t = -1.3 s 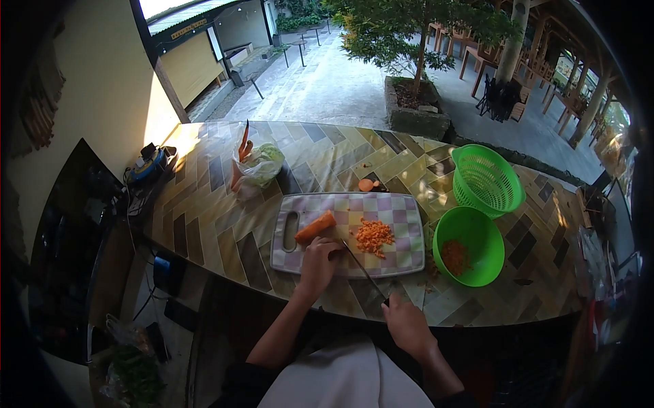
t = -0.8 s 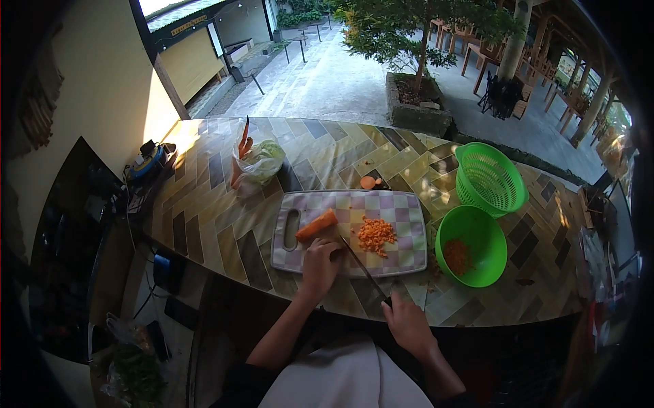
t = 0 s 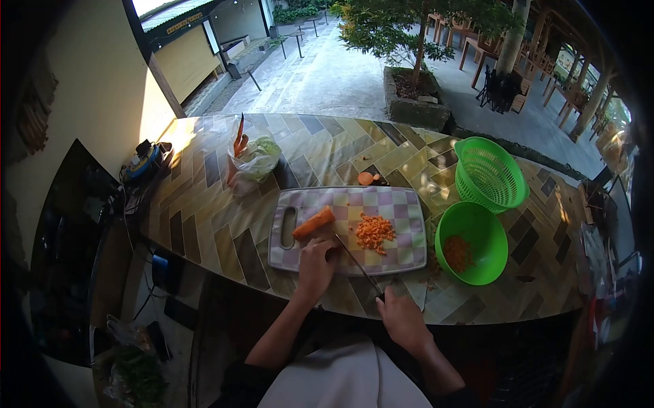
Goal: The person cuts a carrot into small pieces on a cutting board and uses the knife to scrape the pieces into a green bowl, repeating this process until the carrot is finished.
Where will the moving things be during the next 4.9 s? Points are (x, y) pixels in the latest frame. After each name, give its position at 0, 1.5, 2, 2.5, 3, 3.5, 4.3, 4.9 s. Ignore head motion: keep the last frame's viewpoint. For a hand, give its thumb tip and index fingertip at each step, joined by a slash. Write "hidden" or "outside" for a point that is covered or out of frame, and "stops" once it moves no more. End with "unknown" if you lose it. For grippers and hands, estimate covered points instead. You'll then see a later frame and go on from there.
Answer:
kitchen knife: (364, 270) (368, 262) (384, 265) (392, 274) (414, 254) (392, 253) (398, 250) (418, 253)
heap of diced carrot: (374, 232) (374, 232) (374, 232) (374, 232) (374, 232) (372, 229) (381, 223) (397, 220)
left hand: (334, 252)/(337, 245) (335, 252)/(336, 245) (346, 225)/(339, 215) (362, 209)/(356, 210) (367, 248)/(358, 217) (360, 249)/(374, 222) (379, 233)/(383, 214) (400, 231)/(404, 212)
right hand: (377, 301)/(388, 301) (379, 291)/(391, 292) (396, 299)/(407, 294) (404, 305)/(414, 303) (419, 273)/(417, 284) (399, 271)/(396, 283) (408, 267)/(403, 279) (429, 269)/(422, 281)

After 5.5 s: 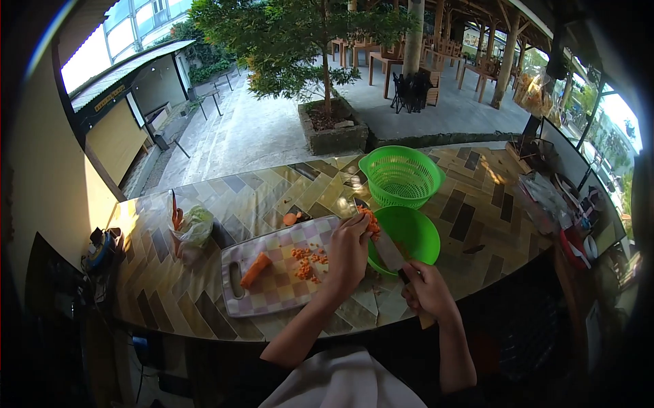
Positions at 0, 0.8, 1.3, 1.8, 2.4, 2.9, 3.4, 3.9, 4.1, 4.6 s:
kitchen knife: (389, 252) (417, 260) (421, 257) (418, 256) (363, 263) (343, 264) (324, 275) (328, 264) (349, 253) (418, 254)
heap of diced carrot: (369, 223) (385, 244) (394, 256) stops
left hand: (367, 235)/(366, 215) (409, 248)/(412, 237) (401, 235)/(404, 220) (399, 259)/(403, 250) (293, 284)/(292, 263) (293, 276)/(294, 260) (296, 273)/(301, 260) (306, 259)/(307, 243) (328, 246)/(328, 229) (389, 242)/(388, 228)
right hand: (405, 264)/(399, 275) (433, 277)/(429, 284) (436, 274)/(434, 283) (434, 273)/(433, 282) (368, 292)/(374, 293) (355, 284)/(363, 285) (333, 286)/(340, 293) (342, 276)/(344, 285) (364, 266)/(363, 276) (428, 277)/(436, 276)

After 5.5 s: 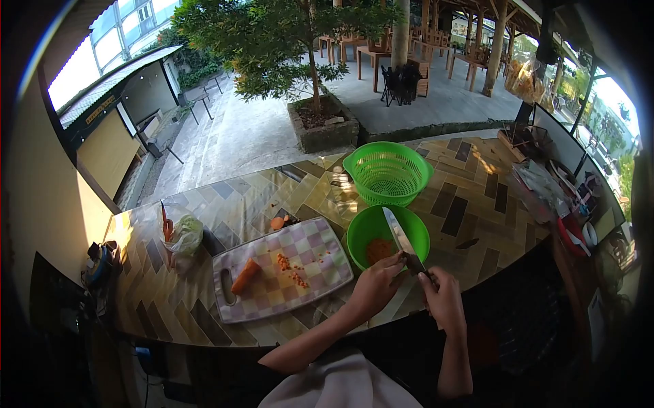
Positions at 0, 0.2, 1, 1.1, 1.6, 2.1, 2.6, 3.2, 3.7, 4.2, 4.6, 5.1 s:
kitchen knife: (408, 250) (406, 246) (344, 282) (332, 284) (317, 271) (302, 280) (322, 266) (396, 250) (398, 245) (387, 246) (314, 262) (300, 278)
left hand: (405, 273)/(404, 265) (380, 265)/(381, 259) (287, 269)/(278, 249) (287, 268)/(283, 252) (283, 284)/(279, 262) (281, 278)/(283, 265) (300, 253)/(301, 242) (375, 238)/(382, 213) (378, 234)/(380, 213) (350, 251)/(351, 244) (265, 263)/(266, 253) (246, 269)/(246, 259)
right hand: (421, 277)/(424, 284) (420, 271)/(425, 278) (357, 304)/(369, 306) (348, 307)/(360, 308) (334, 286)/(342, 287) (312, 291)/(319, 297) (335, 278)/(335, 288) (406, 277)/(410, 277) (406, 271)/(408, 279) (399, 272)/(400, 279) (331, 277)/(339, 275) (327, 289)/(335, 280)

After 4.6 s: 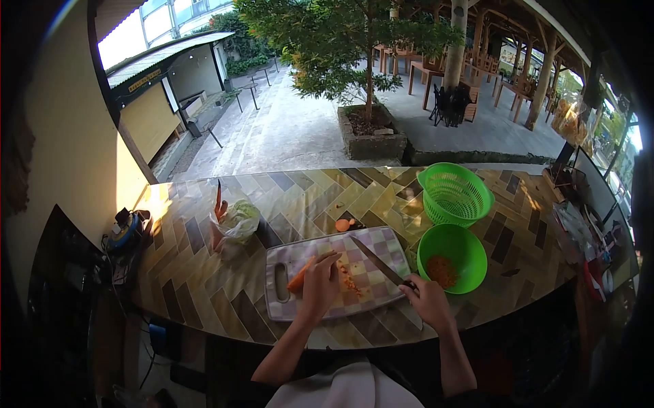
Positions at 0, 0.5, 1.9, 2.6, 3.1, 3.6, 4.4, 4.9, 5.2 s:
kitchen knife: (386, 270) (368, 284) (410, 297) (381, 296) (384, 294) (366, 294) (457, 265) (469, 271) (466, 271)
left hand: (336, 265)/(338, 255) (311, 268)/(312, 257) (346, 283)/(349, 269) (331, 281)/(333, 271) (341, 293)/(345, 279) (349, 289)/(352, 278) (437, 248)/(445, 240) (456, 277)/(464, 266) (439, 268)/(440, 265)
right hand: (401, 287)/(408, 286) (394, 298)/(402, 290) (422, 315)/(428, 319) (401, 314)/(405, 319) (395, 313)/(399, 318) (378, 312)/(380, 321) (464, 290)/(463, 296) (477, 298)/(478, 304) (473, 294)/(474, 300)

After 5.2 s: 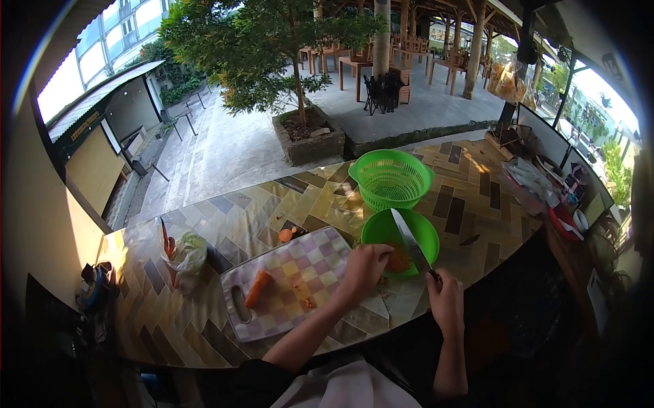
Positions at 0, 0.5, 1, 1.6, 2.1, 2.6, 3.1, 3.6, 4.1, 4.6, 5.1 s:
kitchen knife: (415, 253) (333, 289) (336, 294) (326, 304) (327, 304) (409, 255) (414, 260) (347, 280) (322, 303) (322, 306) (397, 245)
left hand: (387, 256)/(387, 253) (285, 291)/(283, 281) (295, 305)/(291, 288) (302, 309)/(305, 297) (310, 296)/(313, 287) (385, 246)/(387, 237) (402, 260)/(406, 248) (305, 281)/(302, 270) (303, 312)/(304, 300) (305, 308)/(305, 301) (379, 245)/(384, 236)
right hand: (428, 274)/(432, 279) (356, 304)/(363, 303) (361, 305)/(368, 305) (346, 320)/(351, 325) (348, 316)/(350, 324) (425, 281)/(431, 282) (430, 282)/(435, 288) (376, 302)/(383, 306) (342, 319)/(351, 323) (337, 323)/(341, 330) (413, 274)/(413, 282)

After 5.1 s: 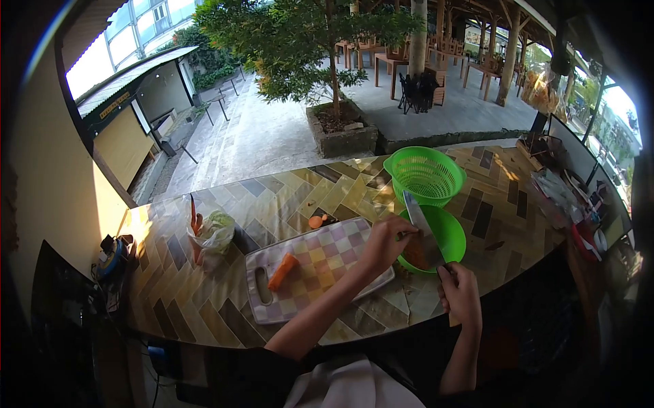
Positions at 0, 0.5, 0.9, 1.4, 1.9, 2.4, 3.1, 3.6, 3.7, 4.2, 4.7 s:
kitchen knife: (427, 240) (425, 245) (349, 269) (345, 272) (343, 274) (339, 270) (339, 269) (343, 279) (348, 289) (349, 272) (358, 277)
large peeled carrot piece: (282, 271) (282, 271) (286, 268) (319, 271) (319, 272) (321, 273) (320, 272) (320, 272) (319, 273) (293, 271) (283, 278)
short carrot chunk: hidden hidden hidden hidden hidden hidden hidden (337, 266) (337, 266) (314, 254) hidden
left hand: (409, 239)/(415, 229) (375, 232)/(378, 218) (296, 274)/(292, 255) (327, 276)/(329, 257) (325, 276)/(327, 257) (324, 278)/(326, 259) (325, 278)/(325, 259) (322, 277)/(323, 257) (321, 278)/(322, 257) (298, 273)/(302, 254) (307, 258)/(313, 253)
right hand: (439, 271)/(439, 279) (433, 277)/(435, 283) (364, 299)/(369, 301) (359, 300)/(368, 303) (354, 302)/(365, 303) (351, 300)/(361, 298) (344, 288)/(355, 289) (352, 304)/(363, 307) (357, 313)/(369, 314) (358, 301)/(365, 309) (366, 304)/(377, 314)

